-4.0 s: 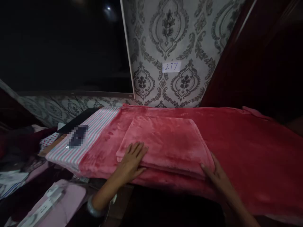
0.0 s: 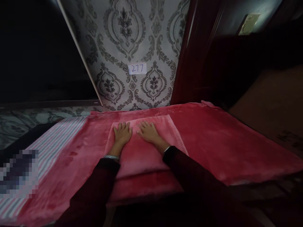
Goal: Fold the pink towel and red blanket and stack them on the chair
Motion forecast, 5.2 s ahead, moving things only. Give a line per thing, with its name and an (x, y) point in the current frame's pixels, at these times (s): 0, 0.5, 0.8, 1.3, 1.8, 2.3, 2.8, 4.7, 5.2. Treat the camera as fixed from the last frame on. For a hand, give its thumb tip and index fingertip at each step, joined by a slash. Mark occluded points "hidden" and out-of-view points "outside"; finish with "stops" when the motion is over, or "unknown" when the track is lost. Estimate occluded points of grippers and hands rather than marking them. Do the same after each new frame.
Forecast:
folded pink towel: (144, 144) (144, 144) (144, 144) (144, 144) (144, 144) (147, 145) (147, 144) (144, 130) (147, 125)
left hand: (131, 129)/(129, 124) (125, 127)/(122, 124) (119, 128)/(117, 125) (141, 151)/(142, 141) (113, 160)/(112, 148) (108, 160)/(107, 163) (109, 157)/(107, 158) (108, 108)/(103, 106) (102, 133)/(101, 127)
right hand: (140, 131)/(139, 125) (166, 124)/(166, 120) (166, 124)/(165, 120) (147, 150)/(144, 140) (176, 151)/(175, 140) (183, 151)/(184, 149) (182, 151)/(181, 144) (170, 103)/(172, 103) (181, 120)/(183, 113)

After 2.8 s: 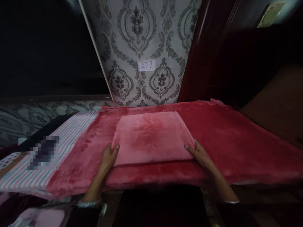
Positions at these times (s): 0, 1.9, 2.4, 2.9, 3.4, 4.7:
folded pink towel: (152, 136) (150, 123) (154, 118) (153, 136) stops
left hand: (117, 145)/(116, 147) (118, 101)/(114, 99) (113, 122)/(112, 117) (108, 161)/(115, 158) (151, 123)/(149, 116) (138, 131)/(136, 122)
right hand: (186, 145)/(185, 139) (177, 98)/(179, 99) (187, 115)/(189, 109) (200, 153)/(194, 145) (155, 118)/(153, 111) (159, 134)/(157, 126)

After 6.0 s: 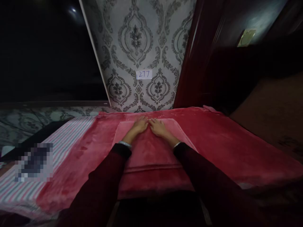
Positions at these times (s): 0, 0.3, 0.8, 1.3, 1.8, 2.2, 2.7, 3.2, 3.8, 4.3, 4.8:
left hand: (146, 124)/(148, 119) (145, 128)/(144, 123) (125, 125)/(125, 124) (144, 139)/(142, 130) (136, 149)/(134, 139) (120, 154)/(120, 145) (155, 173)/(153, 155) (124, 174)/(125, 161) (144, 127)/(143, 122) (126, 126)/(123, 125) (121, 137)/(119, 131)
right hand: (151, 126)/(148, 121) (153, 127)/(152, 123) (164, 124)/(164, 122) (153, 138)/(150, 131) (164, 146)/(163, 138) (181, 149)/(179, 141) (158, 163)/(154, 152) (184, 162)/(180, 151) (151, 127)/(150, 122) (165, 123)/(166, 121) (174, 133)/(173, 127)

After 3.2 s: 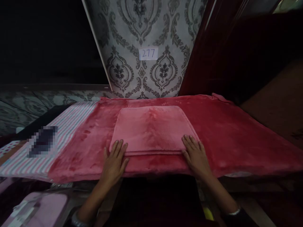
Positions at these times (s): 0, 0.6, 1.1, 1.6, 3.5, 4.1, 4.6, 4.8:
folded pink towel: (152, 128) (152, 128) (152, 128) (152, 128) (157, 141) (155, 140) stops
left hand: (125, 156)/(126, 145) (146, 113)/(145, 109) (127, 112)/(124, 111) (123, 123)/(120, 117) (110, 98)/(111, 97) unknown
right hand: (184, 148)/(181, 138) (153, 114)/(153, 109) (168, 110)/(168, 109) (177, 121)/(176, 115) unknown

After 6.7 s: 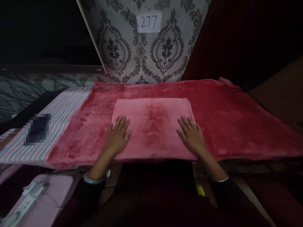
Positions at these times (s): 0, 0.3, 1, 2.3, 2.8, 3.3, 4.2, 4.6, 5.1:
folded pink towel: (152, 127) (152, 127) (152, 127) (152, 127) (151, 129) (154, 105) (152, 111) stops
left hand: (130, 131)/(129, 121) (117, 132)/(120, 122) (149, 151)/(146, 134) (138, 109)/(135, 103) (122, 105)/(119, 102) (112, 79)/(112, 76) (111, 123)/(112, 117) (124, 115)/(127, 108) (150, 121)/(147, 110)
right hand: (177, 130)/(177, 120) (183, 129)/(181, 120) (165, 147)/(164, 133) (163, 106)/(163, 101) (179, 101)/(181, 99) (194, 77)/(195, 78) (197, 120)/(194, 117) (187, 113)/(182, 108) (157, 119)/(157, 109)

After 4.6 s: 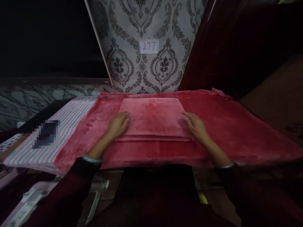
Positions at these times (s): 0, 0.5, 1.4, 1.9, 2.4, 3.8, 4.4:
left hand: (128, 120)/(131, 115) (151, 127)/(148, 117) (143, 104)/(142, 98) (139, 105)/(134, 102) (128, 114)/(123, 109) (144, 143)/(145, 131) (158, 148)/(159, 135)
right hand: (184, 119)/(180, 114) (157, 124)/(157, 116) (155, 102)/(155, 97) (156, 105)/(155, 102) (160, 107)/(161, 103) (166, 141)/(161, 133) (171, 139)/(171, 128)

